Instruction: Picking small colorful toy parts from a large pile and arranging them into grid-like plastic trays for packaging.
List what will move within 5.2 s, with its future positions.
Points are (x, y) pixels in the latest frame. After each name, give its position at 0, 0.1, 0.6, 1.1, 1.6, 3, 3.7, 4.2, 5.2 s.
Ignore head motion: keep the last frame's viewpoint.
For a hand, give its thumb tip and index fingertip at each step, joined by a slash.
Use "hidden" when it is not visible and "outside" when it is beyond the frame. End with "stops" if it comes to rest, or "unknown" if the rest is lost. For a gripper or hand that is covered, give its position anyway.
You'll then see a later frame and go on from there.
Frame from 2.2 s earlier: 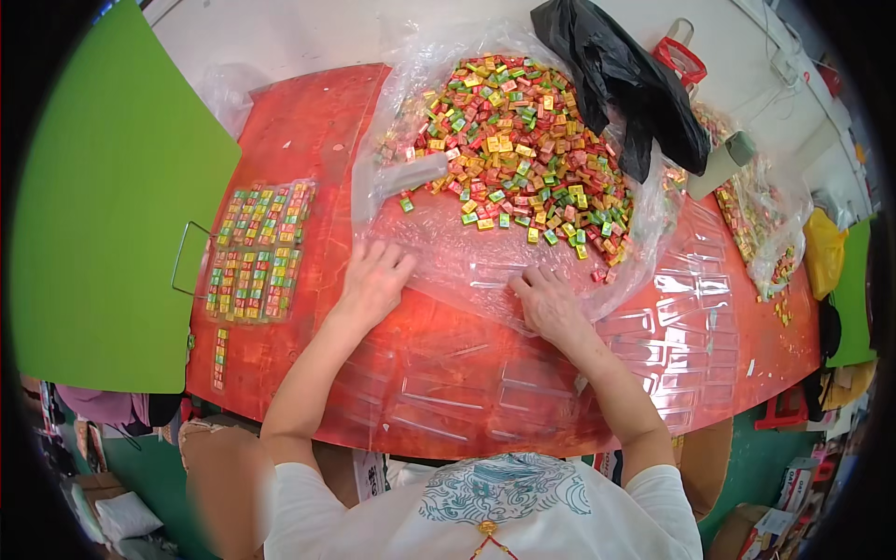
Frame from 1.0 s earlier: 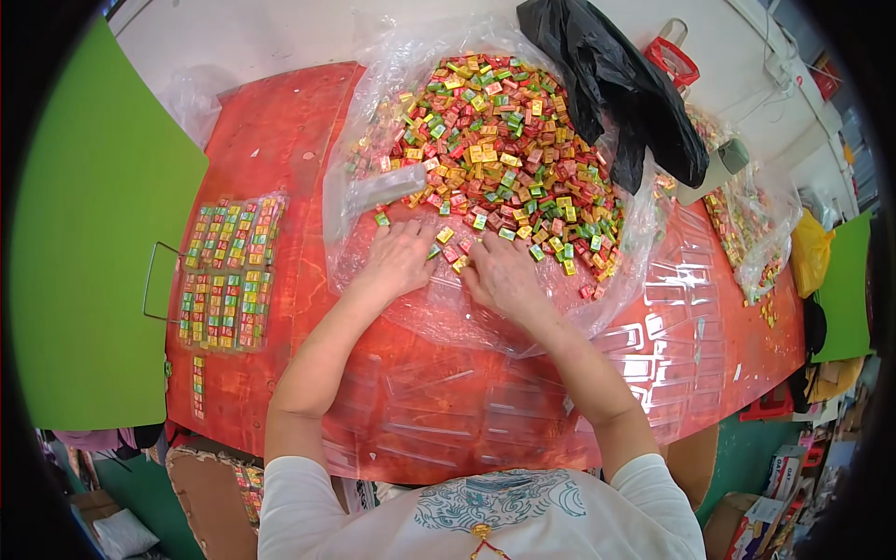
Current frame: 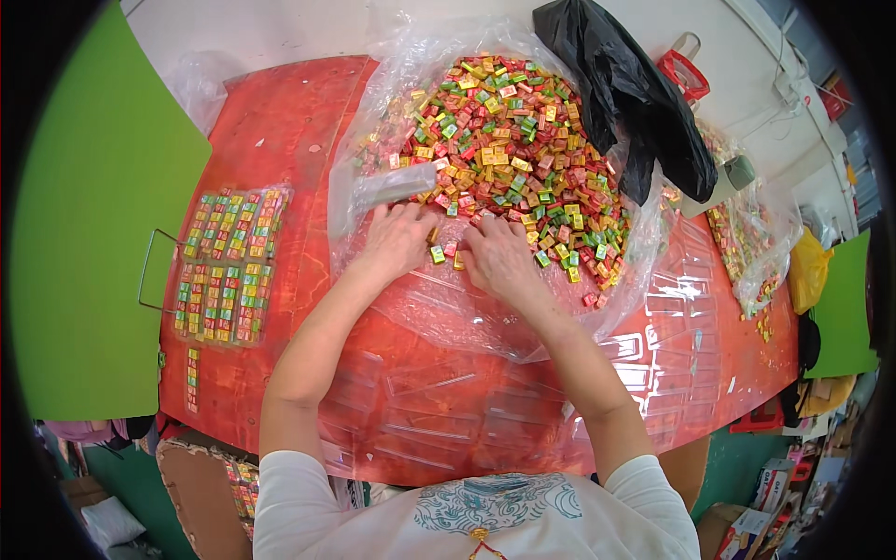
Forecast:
row of colorful toy blocks: hidden hidden (444, 257) (457, 255) (448, 256) (449, 256) (428, 308) (417, 306) (446, 305)
left hand: (420, 236)/(432, 221) (414, 247)/(421, 228) (427, 265)/(431, 241) (459, 268)/(461, 240) (399, 227)/(394, 213) (427, 266)/(436, 245) (404, 301)/(414, 274) (383, 299)/(387, 278) (441, 310)/(454, 287)
right hand: (467, 254)/(473, 239) (457, 255)/(463, 242) (472, 269)/(471, 251) (482, 258)/(485, 244) (482, 259)/(481, 240) (473, 260)/(472, 242) (461, 299)/(456, 279) (469, 298)/(467, 289) (492, 289)/(490, 282)

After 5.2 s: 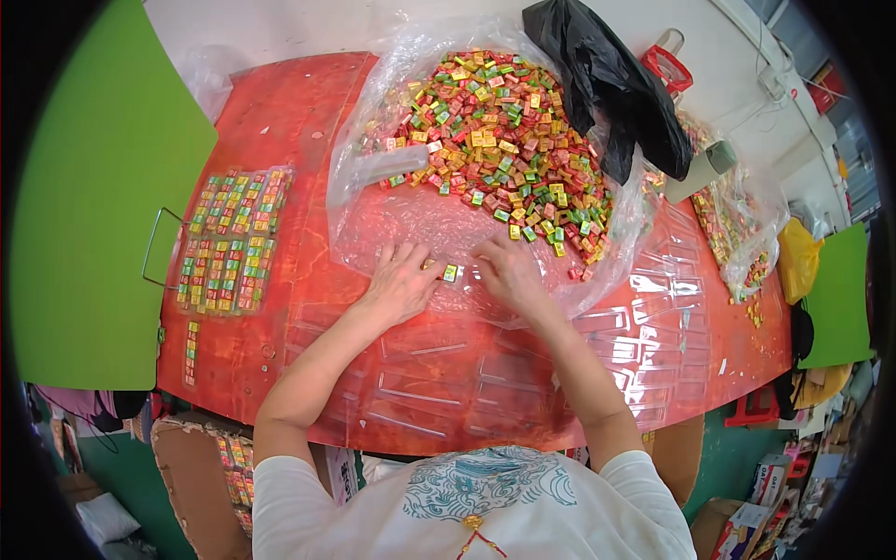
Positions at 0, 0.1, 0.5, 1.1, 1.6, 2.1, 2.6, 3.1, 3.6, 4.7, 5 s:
clear plastic tray: (431, 270) (429, 268) (416, 254) (393, 261) stops
row of colorful toy blocks: (434, 267) (432, 266) (444, 255) (390, 259) stops
row of colorful toy blocks: hidden hidden hidden hidden hidden hidden hidden hidden (473, 229) (482, 228) (496, 228)
left hand: (431, 283)/(442, 261) (432, 283)/(443, 260) (430, 269)/(437, 245) (455, 236)/(475, 219) (452, 242)/(454, 213) (443, 236)/(435, 217) (461, 235)/(452, 215) (465, 235)/(462, 216) (453, 245)/(448, 216) (469, 241)/(463, 215) (489, 234)/(490, 211)
right hand: (479, 262)/(477, 255) (503, 252)/(504, 244) (506, 245)/(507, 233) (503, 245)/(495, 230) (482, 238)/(488, 225) (464, 232)/(471, 216) (484, 231)/(492, 222) (492, 236)/(498, 228) (510, 240)/(510, 227) (496, 246)/(502, 237) (510, 241)/(518, 234)

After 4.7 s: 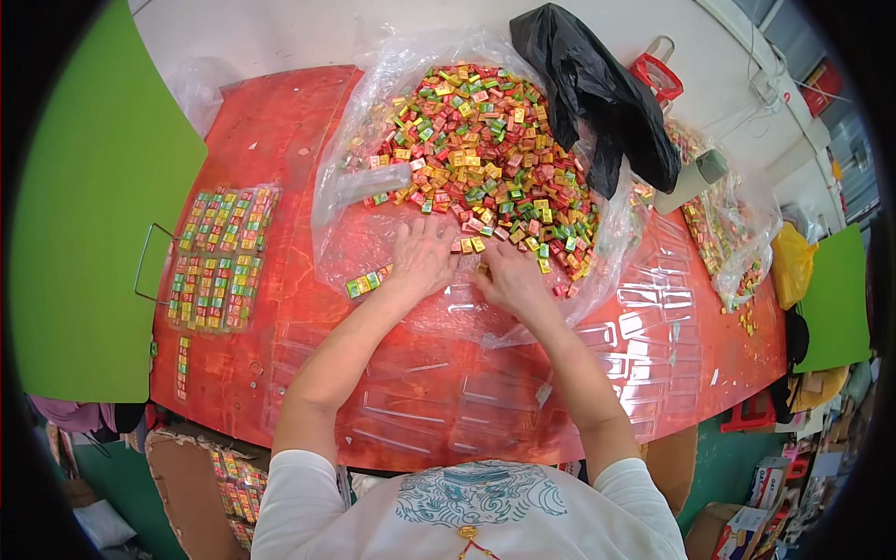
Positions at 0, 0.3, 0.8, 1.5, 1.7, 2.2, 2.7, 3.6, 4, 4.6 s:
clear plastic tray: (465, 298) (465, 298) (465, 298) (465, 298) (465, 298) (465, 298) (465, 298) (493, 297) stops
row of colorful toy blocks: (468, 245) (482, 245) (463, 245) (456, 250) (453, 250) (451, 249) (454, 250) (493, 290) (495, 290) (487, 293)
left hand: (454, 258)/(449, 232) (475, 251)/(475, 227) (435, 259)/(439, 225) (438, 255)/(446, 224) (421, 263)/(427, 226) (428, 261)/(427, 225) (431, 255)/(442, 236) (462, 299)/(469, 265) (471, 327)/(478, 279) (445, 306)/(450, 258)
right hand: (481, 264)/(488, 254) (495, 258)/(504, 250) (481, 258)/(480, 237) (474, 257)/(474, 242) (475, 256)/(476, 243) (475, 258)/(476, 244) (472, 257)/(474, 245) (518, 290)/(517, 275) (516, 293)/(510, 281) (523, 296)/(521, 273)

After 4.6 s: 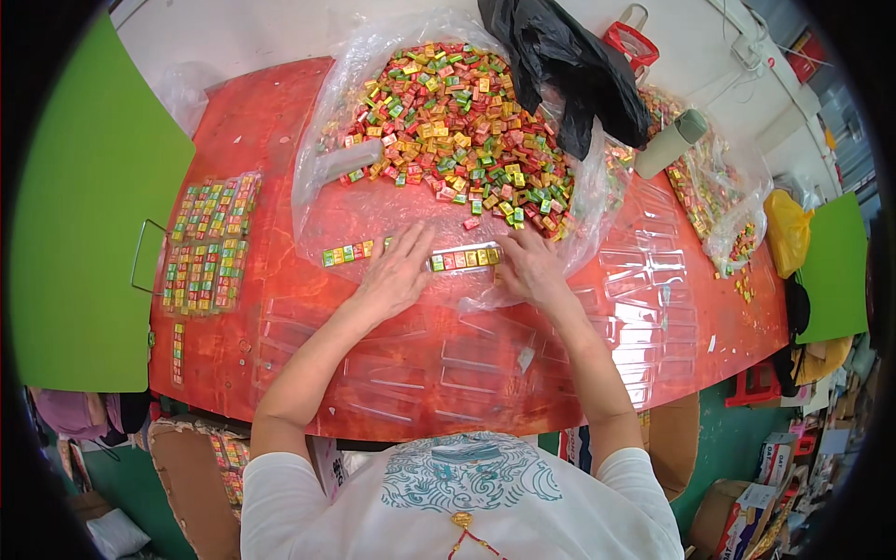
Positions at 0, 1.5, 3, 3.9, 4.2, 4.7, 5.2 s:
clear plastic tray: (466, 263) (474, 250) (471, 254) (366, 248) (354, 251) stops
clear plastic tray: hidden hidden hidden (480, 330) (487, 324) (499, 264) (478, 246)
row of colorful toy blocks: (466, 259) (470, 246) (478, 252) (377, 245) (354, 249) stops
left hand: (426, 274)/(428, 227) (465, 271)/(474, 255) (458, 264)/(479, 234) (369, 275)/(379, 245) (454, 347)/(464, 333) (450, 306)/(451, 300) (437, 259)/(438, 249)
right hand: (504, 262)/(500, 238) (488, 251)/(491, 244) (500, 226)/(502, 235) (509, 323)/(514, 317) (511, 316)/(513, 306) (543, 253)/(544, 245) (517, 247)/(522, 229)

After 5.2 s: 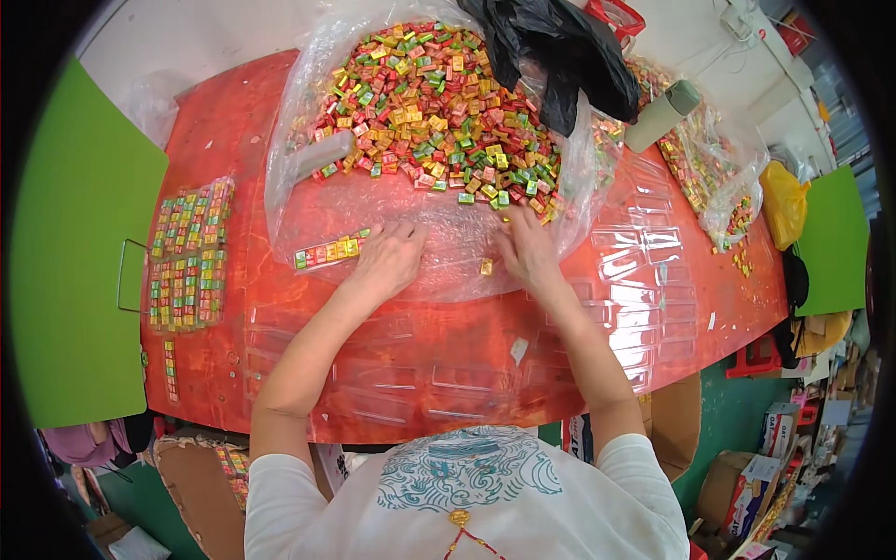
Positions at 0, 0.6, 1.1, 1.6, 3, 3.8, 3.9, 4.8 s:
clear plastic tray: (459, 235) (472, 249) (461, 240) (415, 233) (410, 247) stops
yellow toy block: (486, 266) (492, 267) (480, 245) (424, 233) (410, 243) stops
left hand: (418, 251)/(418, 241) (446, 230)/(457, 210) (438, 259)/(445, 237) (406, 266)/(408, 249) (410, 229)/(411, 208) (405, 221)/(410, 184) (406, 221)/(411, 182) (414, 212)/(411, 191)
right hand: (501, 233)/(504, 213) (492, 272)/(502, 265) (483, 248)/(488, 247) (426, 222)/(436, 229) (438, 211)/(442, 201) (433, 220)/(435, 206) (434, 222)/(437, 208) (449, 199)/(452, 186)

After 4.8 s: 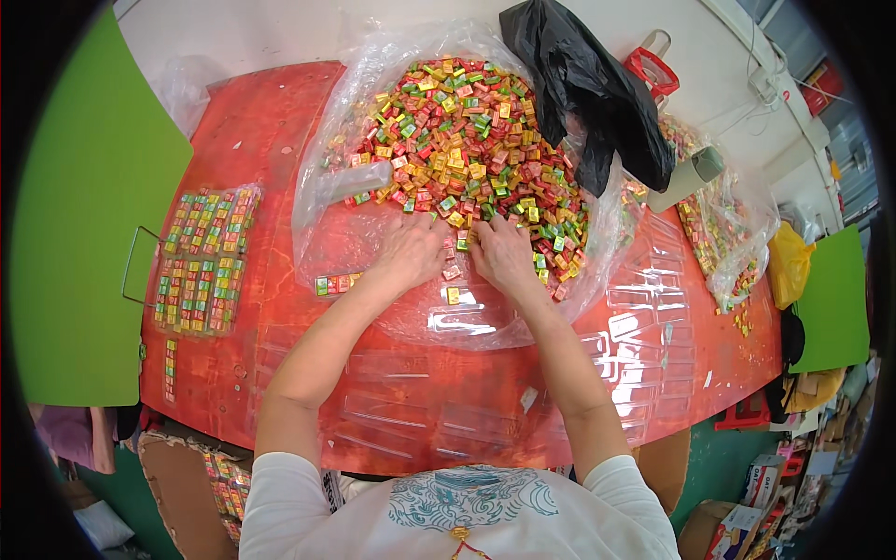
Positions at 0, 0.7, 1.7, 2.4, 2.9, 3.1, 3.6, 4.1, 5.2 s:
row of pink and green toy blocks: hidden hidden (447, 256) (437, 246) (429, 245) (421, 244) (435, 247) (444, 253) (444, 250)
left hand: (440, 252)/(440, 229) (450, 238)/(447, 223) (417, 244)/(420, 229) (401, 223)/(402, 208) (394, 240)/(411, 218) (396, 239)/(409, 219) (414, 239)/(410, 222) (410, 241)/(417, 221) (420, 243)/(436, 224)
right hand: (476, 243)/(481, 231) (473, 270)/(481, 260) (452, 278)/(469, 268) (447, 260)/(459, 245) (435, 256)/(447, 238) (419, 251)/(434, 233) (446, 252)/(450, 233) (460, 278)/(469, 259) (456, 272)/(464, 253)

